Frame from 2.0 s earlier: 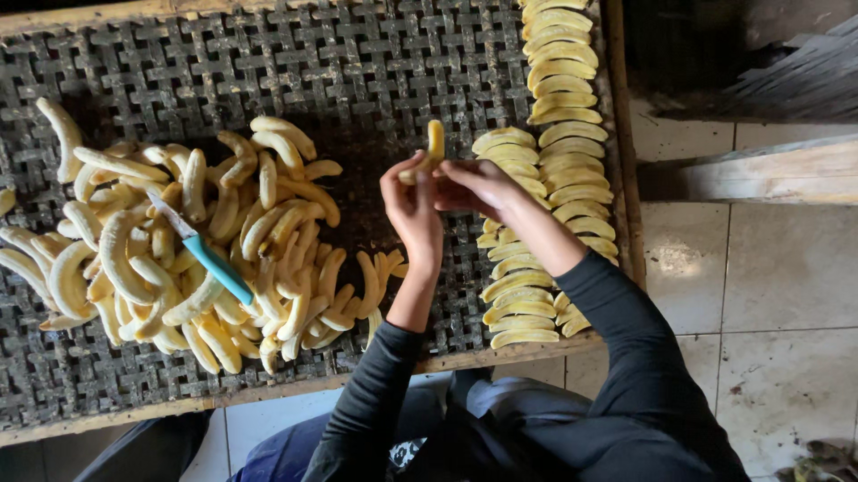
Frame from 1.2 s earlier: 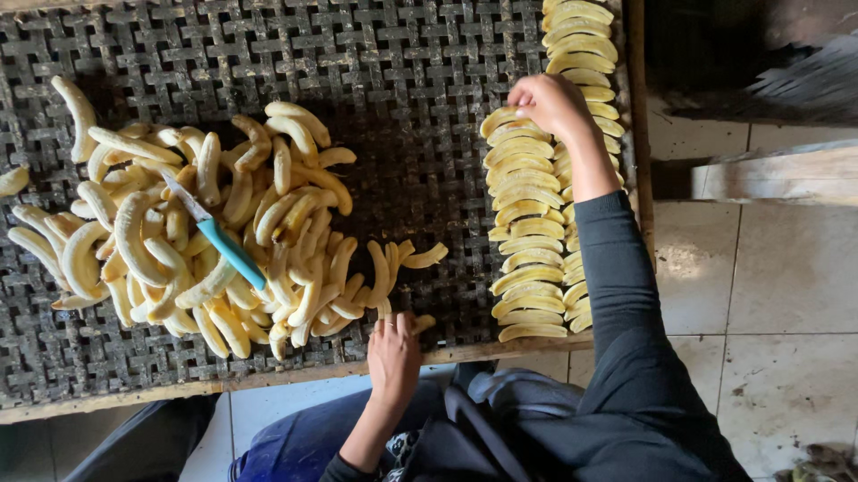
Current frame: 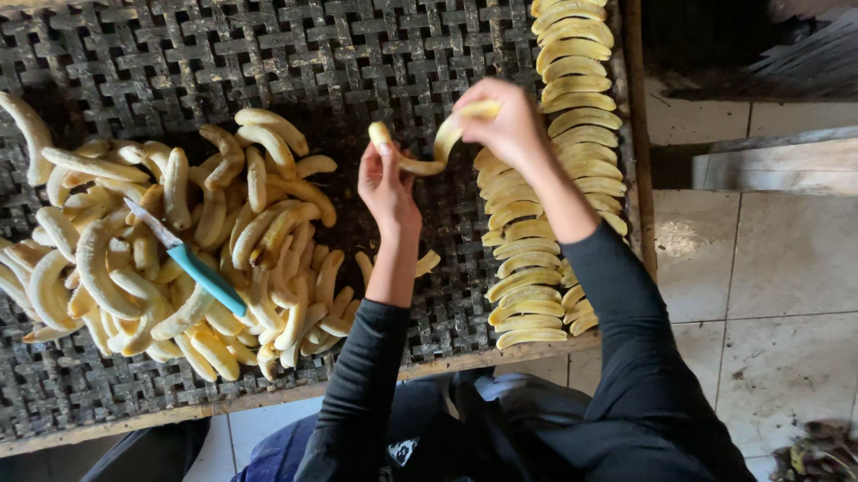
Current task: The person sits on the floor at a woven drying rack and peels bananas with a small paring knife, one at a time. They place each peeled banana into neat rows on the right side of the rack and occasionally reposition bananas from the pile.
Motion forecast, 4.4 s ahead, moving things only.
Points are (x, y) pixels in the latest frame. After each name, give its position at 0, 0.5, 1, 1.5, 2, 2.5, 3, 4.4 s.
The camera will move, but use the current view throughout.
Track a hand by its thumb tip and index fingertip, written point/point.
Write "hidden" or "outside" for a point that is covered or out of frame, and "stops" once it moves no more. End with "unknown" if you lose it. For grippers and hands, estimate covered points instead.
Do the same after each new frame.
banana slice: (456, 123) (499, 94) (505, 96) (505, 96) (505, 96) (505, 96) (505, 96) hidden
banana slice: (402, 159) (406, 191) (414, 175) (490, 77) (489, 80) (489, 80) (489, 80) hidden
banana slice: (365, 270) (365, 270) (365, 270) (365, 270) (365, 270) (387, 295) (491, 59) hidden
banana slice: hidden hidden hidden hidden (383, 331) (397, 332) (415, 287) (485, 45)
left hand: (387, 149)/(388, 138) (399, 166)/(396, 156) (392, 162)/(398, 138) (408, 283)/(390, 263) (404, 347)/(372, 331) (396, 342)/(385, 334) (421, 309)/(420, 301) (403, 313)/(375, 286)
right hand: (459, 126)/(461, 115) (508, 84)/(504, 79) (460, 119)/(455, 105) (489, 70)/(482, 68) (477, 87)/(468, 75) (396, 290)/(388, 292) (492, 44)/(490, 46) (489, 57)/(476, 36)

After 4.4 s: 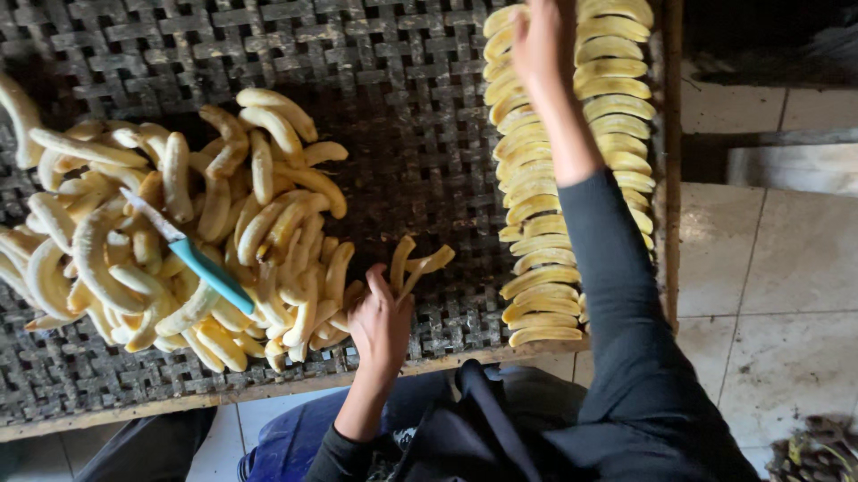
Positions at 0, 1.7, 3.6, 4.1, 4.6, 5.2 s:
banana slice: (430, 262) (430, 262) (409, 147) hidden hidden hidden
left hand: (409, 299)/(382, 271) (406, 248)/(397, 233) (408, 169)/(404, 160) (412, 242)/(383, 216) (185, 225)/(180, 216) (112, 277)/(94, 277)

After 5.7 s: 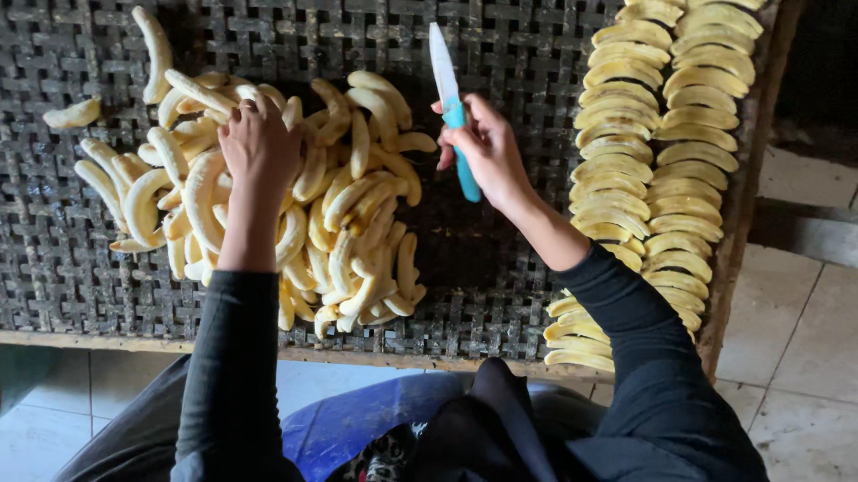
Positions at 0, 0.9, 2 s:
paring knife with turquoise handle: (453, 112) (442, 245) (465, 156)
peeled banana: (291, 115) (359, 184) (449, 204)
left hand: (299, 124)/(258, 99) (262, 182)/(280, 146) (411, 145)/(453, 118)
right hand: (446, 136)/(432, 114) (455, 244)/(433, 205) (466, 164)/(464, 120)

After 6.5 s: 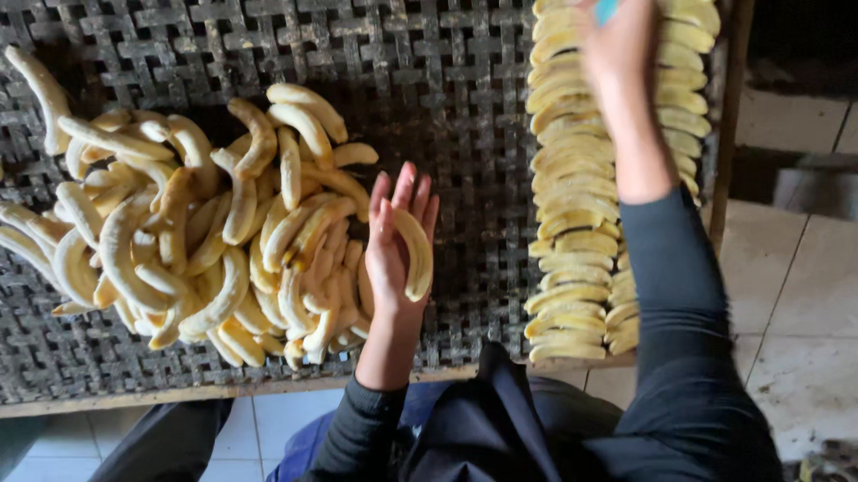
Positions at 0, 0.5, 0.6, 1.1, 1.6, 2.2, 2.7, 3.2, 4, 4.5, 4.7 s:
paring knife with turquoise handle: hidden (471, 218) (483, 245) (508, 251) (513, 222) (427, 206) (449, 253) (434, 368) (457, 292) (468, 255) (466, 227)
peeled banana: (417, 250) (442, 312) (459, 334) (488, 365) (472, 392) stops
peeled banana: hidden hidden hidden hidden hidden hidden outside outside outside (379, 445) (380, 414)
left hand: (382, 207)/(384, 175) (402, 253)/(358, 224) (387, 287)/(349, 259) (363, 310)/(335, 282) (296, 244)/(275, 220) (324, 222)/(316, 206) (402, 272)/(382, 227) (339, 273)/(356, 259) (368, 274)/(390, 267) (442, 242)/(462, 236) (444, 230)/(459, 218)

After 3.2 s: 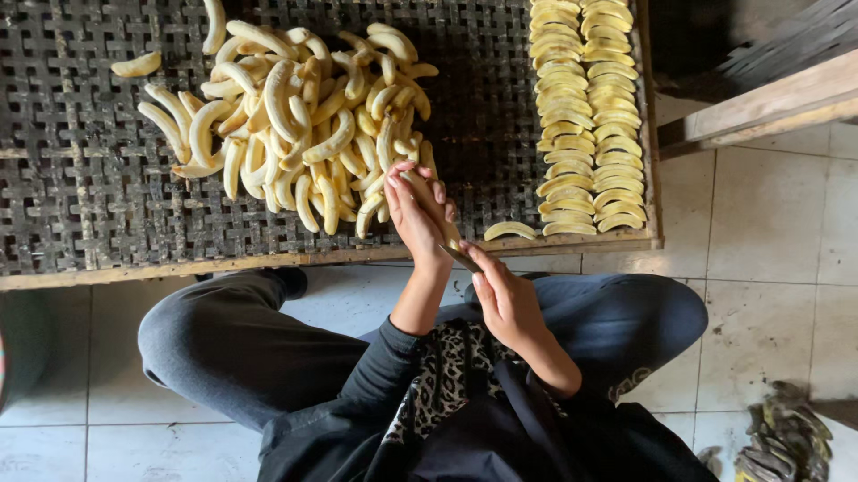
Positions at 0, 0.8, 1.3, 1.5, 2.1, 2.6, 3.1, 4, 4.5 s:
paring knife with turquoise handle: (465, 261) (473, 224) (476, 207) (469, 198) (428, 172) (444, 235) (430, 260) (452, 221) (461, 204)
peeled banana: (429, 206) (432, 215) (457, 231) (447, 234) (436, 236) stops
peeled banana: hidden hidden hidden hidden (409, 185) (414, 209) (389, 215) (434, 224) (446, 236)
left hand: (393, 177)/(406, 167) (409, 190)/(427, 184) (453, 201)/(470, 194) (453, 195)/(464, 188) (400, 210)/(402, 205) (373, 185)/(388, 168) (347, 200)/(361, 191) (409, 192)/(424, 189) (434, 222)/(447, 212)
right hand: (477, 275)/(472, 244) (468, 255)/(459, 221) (481, 221)/(478, 199) (478, 204)/(482, 181) (409, 170)/(423, 185) (436, 239)/(439, 215) (441, 273)/(434, 244) (449, 230)/(439, 205) (463, 211)/(468, 188)

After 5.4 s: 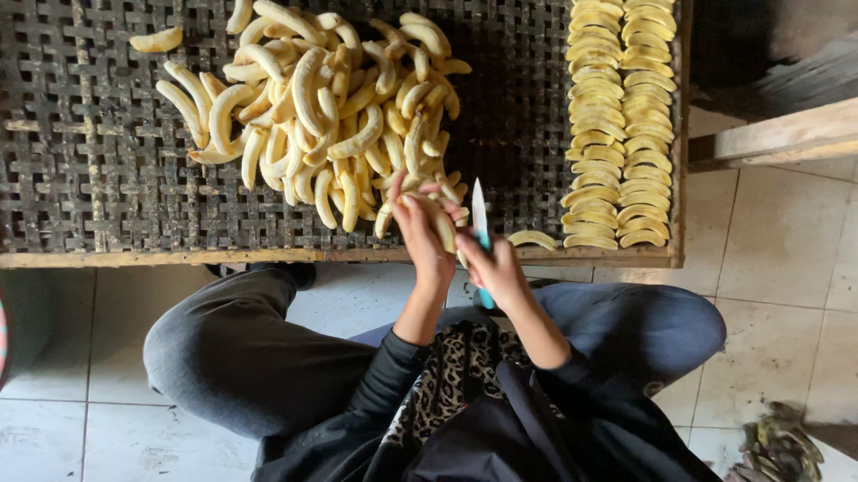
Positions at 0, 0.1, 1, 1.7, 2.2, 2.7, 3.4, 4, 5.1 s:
paring knife with turquoise handle: (483, 241) (488, 262) hidden hidden (454, 181) (506, 204) (459, 277) hidden hidden
peeled banana: (437, 220) (426, 216) (453, 234) (478, 227) hidden hidden hidden hidden hidden
peeled banana: hidden hidden hidden hidden hidden (459, 193) (421, 227) (453, 238) (463, 236)
left hand: (408, 196)/(410, 171) (391, 196)/(398, 178) (419, 198)/(438, 200) (477, 211)/(488, 199) (487, 233)/(490, 207) (426, 201)/(428, 174) (379, 207)/(389, 196) (422, 195)/(443, 196) (432, 192)/(456, 188)
right hand: (461, 240)/(463, 239) (468, 257)/(469, 236) (476, 253)/(466, 223) (498, 215)/(501, 190) (446, 197)/(456, 162) (486, 208)/(481, 205) (470, 289)/(461, 253) (476, 253)/(468, 220) (505, 263)/(502, 224)

